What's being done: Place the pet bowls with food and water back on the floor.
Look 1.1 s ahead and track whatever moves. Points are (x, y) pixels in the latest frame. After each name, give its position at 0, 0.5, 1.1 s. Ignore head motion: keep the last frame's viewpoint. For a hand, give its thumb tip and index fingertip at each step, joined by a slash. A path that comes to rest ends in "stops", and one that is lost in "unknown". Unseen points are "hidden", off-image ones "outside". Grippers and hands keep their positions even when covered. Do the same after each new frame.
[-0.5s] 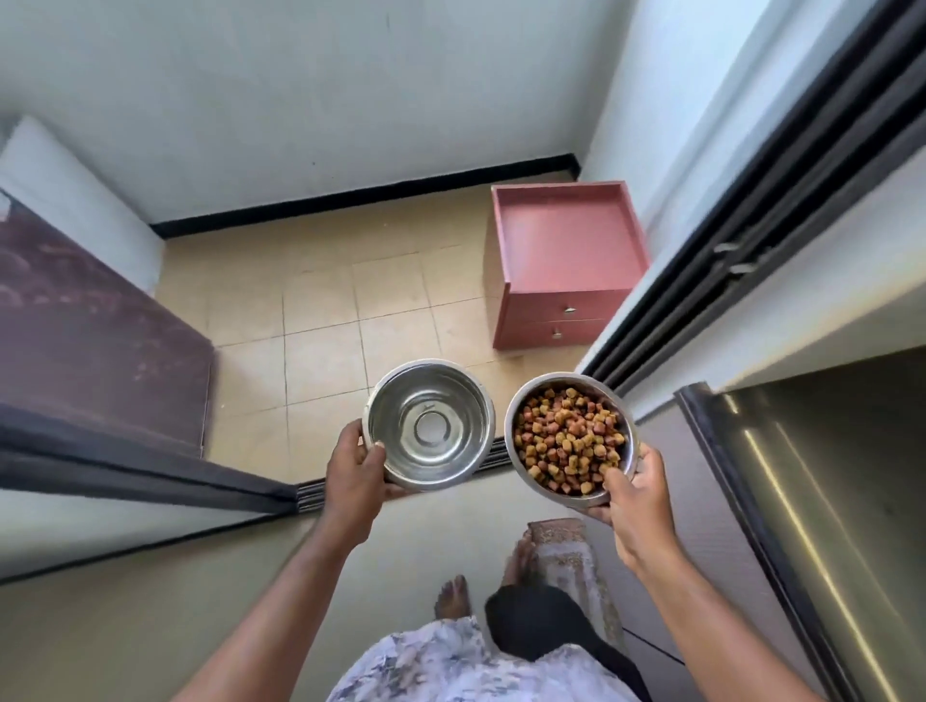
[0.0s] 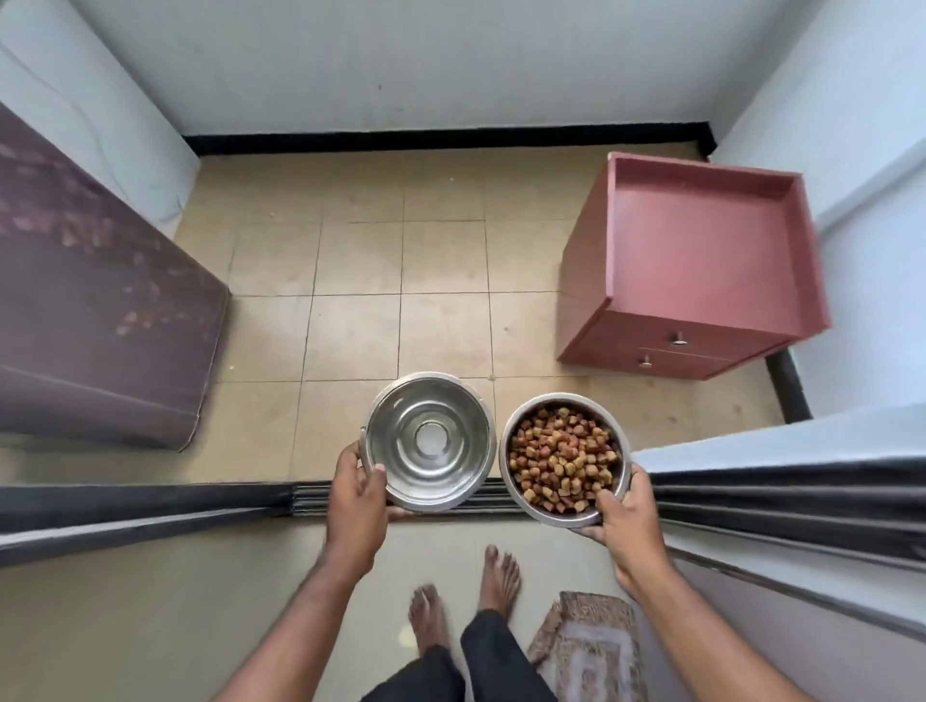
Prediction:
steel bowl of water: (430, 441) (429, 415) (428, 409)
steel bowl of kibble: (564, 459) (514, 417) (497, 412)
left hand: (377, 469)/(379, 441) (404, 433)/(400, 419) (407, 424)/(402, 411)
right hand: (600, 497)/(610, 460) (535, 436)/(538, 414) (510, 431)/(517, 413)

